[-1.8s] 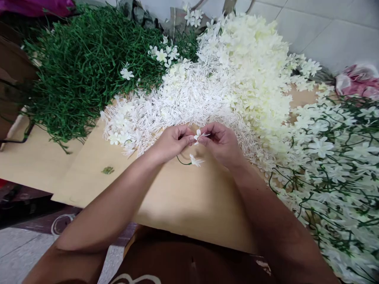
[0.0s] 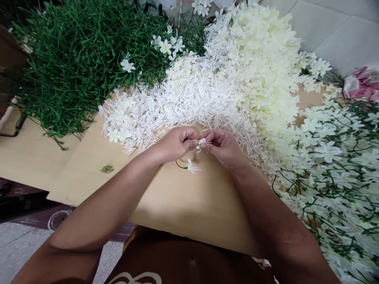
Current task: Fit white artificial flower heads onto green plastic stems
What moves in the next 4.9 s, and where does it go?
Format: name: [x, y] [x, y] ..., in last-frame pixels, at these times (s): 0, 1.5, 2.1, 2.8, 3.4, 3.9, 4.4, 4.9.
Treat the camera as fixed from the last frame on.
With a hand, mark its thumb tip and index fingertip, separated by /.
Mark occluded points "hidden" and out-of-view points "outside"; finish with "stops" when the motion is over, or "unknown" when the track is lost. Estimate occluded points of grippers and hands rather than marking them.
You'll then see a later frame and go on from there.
green forked stem with a white flower: [178, 162] [177, 160] [178, 156] [181, 156] [183, 153] [189, 155] [189, 158] [181, 157]
white artificial flower head: [201, 144] [201, 145] [204, 138] [203, 135] [202, 131] [204, 132] stops
left hand: [195, 144]/[192, 147] [197, 145]/[196, 149] [203, 133]/[196, 145] [213, 139]/[199, 137] [198, 132]/[196, 131] [198, 137]/[199, 137] [200, 137]/[199, 136] [205, 130]/[192, 143]
right hand: [198, 149]/[207, 146] [196, 149]/[205, 146] [203, 136]/[204, 138] [202, 138]/[207, 137] [199, 134]/[203, 134] [198, 137]/[206, 137] [203, 135]/[206, 133] [204, 138]/[205, 135]

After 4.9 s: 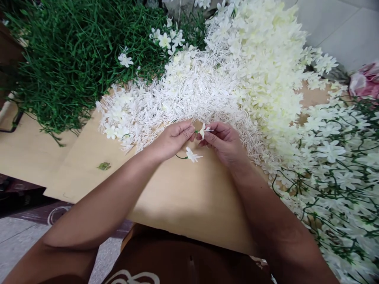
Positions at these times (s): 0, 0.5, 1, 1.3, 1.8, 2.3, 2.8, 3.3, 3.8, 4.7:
green forked stem with a white flower: [179, 155] [178, 157] [177, 158] [178, 158] [178, 158] [179, 159] [186, 159] [183, 160] [181, 161] [183, 158]
white artificial flower head: [203, 131] [202, 135] [200, 139] [200, 141] [199, 139] [200, 139] [200, 137] [201, 135] [200, 138] [204, 134]
left hand: [204, 127]/[190, 141] [203, 131]/[189, 144] [206, 134]/[187, 145] [202, 135]/[188, 146] [202, 132]/[188, 144] [199, 135]/[189, 145] [196, 133]/[189, 143] [199, 131]/[188, 143] stops
right hand: [202, 135]/[204, 132] [198, 138]/[206, 138] [196, 141]/[204, 142] [195, 144]/[204, 142] [197, 143]/[201, 138] [196, 142]/[205, 141] [198, 136]/[206, 138] [199, 137]/[202, 135] [197, 144]/[206, 140] [202, 139]/[207, 136]

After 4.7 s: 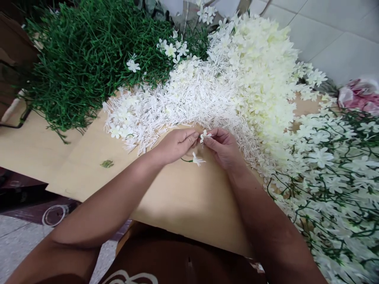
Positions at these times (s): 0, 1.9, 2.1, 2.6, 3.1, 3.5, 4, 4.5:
green forked plastic stem: hidden hidden hidden hidden [209, 75] [204, 133] [189, 162] [190, 178]
white artificial flower head: hidden hidden hidden hidden hidden hidden [218, 148] [210, 142]
left hand: [202, 134]/[191, 147] [202, 138]/[206, 146] [201, 143]/[207, 149] [200, 140]/[206, 146] [201, 127]/[204, 126] [198, 125]/[196, 121] [189, 152]/[192, 142] [185, 166]/[196, 155]
right hand: [202, 141]/[207, 139] [340, 112]/[299, 113] [254, 84]/[247, 88] [173, 73]/[173, 76] [210, 81]/[206, 82] [212, 134]/[205, 137] [233, 139]/[231, 136] [206, 145]/[209, 139]

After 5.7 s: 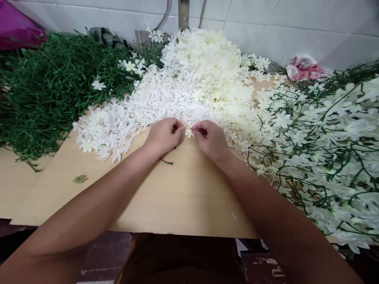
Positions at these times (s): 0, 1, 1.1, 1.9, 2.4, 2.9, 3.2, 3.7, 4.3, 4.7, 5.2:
left hand: [183, 129]/[182, 133] [186, 130]/[186, 128] [186, 131]/[188, 127] [184, 127]/[179, 134] [189, 126]/[179, 136] [190, 130]/[186, 133] [190, 125]/[183, 131] [190, 133]/[187, 129] [189, 135]/[190, 130] stops
right hand: [195, 131]/[192, 133] [195, 128]/[194, 133] [195, 129]/[194, 133] [199, 128]/[199, 131] [194, 129]/[196, 130] [195, 132]/[196, 133] [201, 126]/[203, 127] [196, 131]/[194, 136] stops

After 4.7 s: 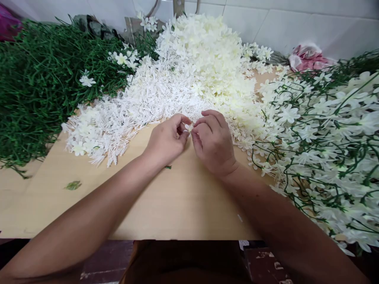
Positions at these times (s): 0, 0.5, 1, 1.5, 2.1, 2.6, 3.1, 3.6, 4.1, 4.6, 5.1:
green forked plastic stem: [167, 166] [167, 166] [167, 166] [167, 166] [167, 166] [169, 148] [171, 150] stops
white artificial flower head: [190, 128] [191, 128] [193, 128] [194, 130] [191, 136] [186, 139] [186, 138] [182, 143] [186, 136] [186, 139] [185, 144]
left hand: [187, 134]/[190, 126] [188, 134]/[190, 125] [190, 136]/[193, 123] [190, 131]/[190, 130] [176, 148]/[175, 142] [180, 143]/[178, 143] [185, 143]/[181, 140] [188, 145]/[182, 145] [191, 137]/[183, 146] [194, 136]/[178, 148] [191, 139]/[177, 150]
right hand: [197, 129]/[192, 134] [198, 129]/[194, 135] [197, 130]/[197, 132] [192, 129]/[199, 129] [186, 137]/[192, 137] [183, 140]/[191, 142] [182, 140]/[191, 141] [182, 143]/[189, 144] [183, 138]/[191, 139] [181, 140]/[191, 143] [176, 148]/[189, 147]

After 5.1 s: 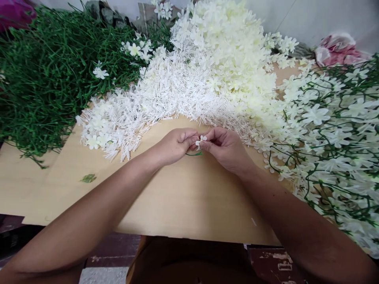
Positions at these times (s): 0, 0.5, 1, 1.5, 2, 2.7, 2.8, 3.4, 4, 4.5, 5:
green forked plastic stem: [189, 150] [192, 149] [191, 150] [191, 153] [194, 153] [191, 140] [196, 134] [199, 138] stops
white artificial flower head: [200, 142] [202, 137] [204, 136] [204, 140] [202, 140] [207, 133] [215, 129] [212, 140] stops
white artificial flower head: hidden hidden hidden hidden hidden hidden hidden hidden hidden [217, 109] [214, 121]
thin white plastic stamen: hidden hidden hidden hidden hidden hidden hidden [223, 132] [238, 113] [234, 114] [221, 123]
left hand: [207, 137]/[192, 148] [205, 136]/[194, 146] [207, 131]/[196, 145] [206, 136]/[193, 147] [202, 137]/[193, 148] [195, 132]/[193, 141] [197, 132]/[194, 137] [192, 129]/[192, 132] [212, 82]/[213, 80] [217, 108]/[209, 105] [214, 121]/[207, 118]
right hand: [192, 147]/[204, 145] [197, 139]/[204, 140] [201, 139]/[206, 137] [201, 143]/[208, 140] [199, 143]/[206, 141] [207, 133]/[212, 132] [213, 131]/[217, 129] [219, 135]/[223, 134] [239, 112]/[237, 116] [229, 117]/[229, 115] [222, 124]/[222, 127]

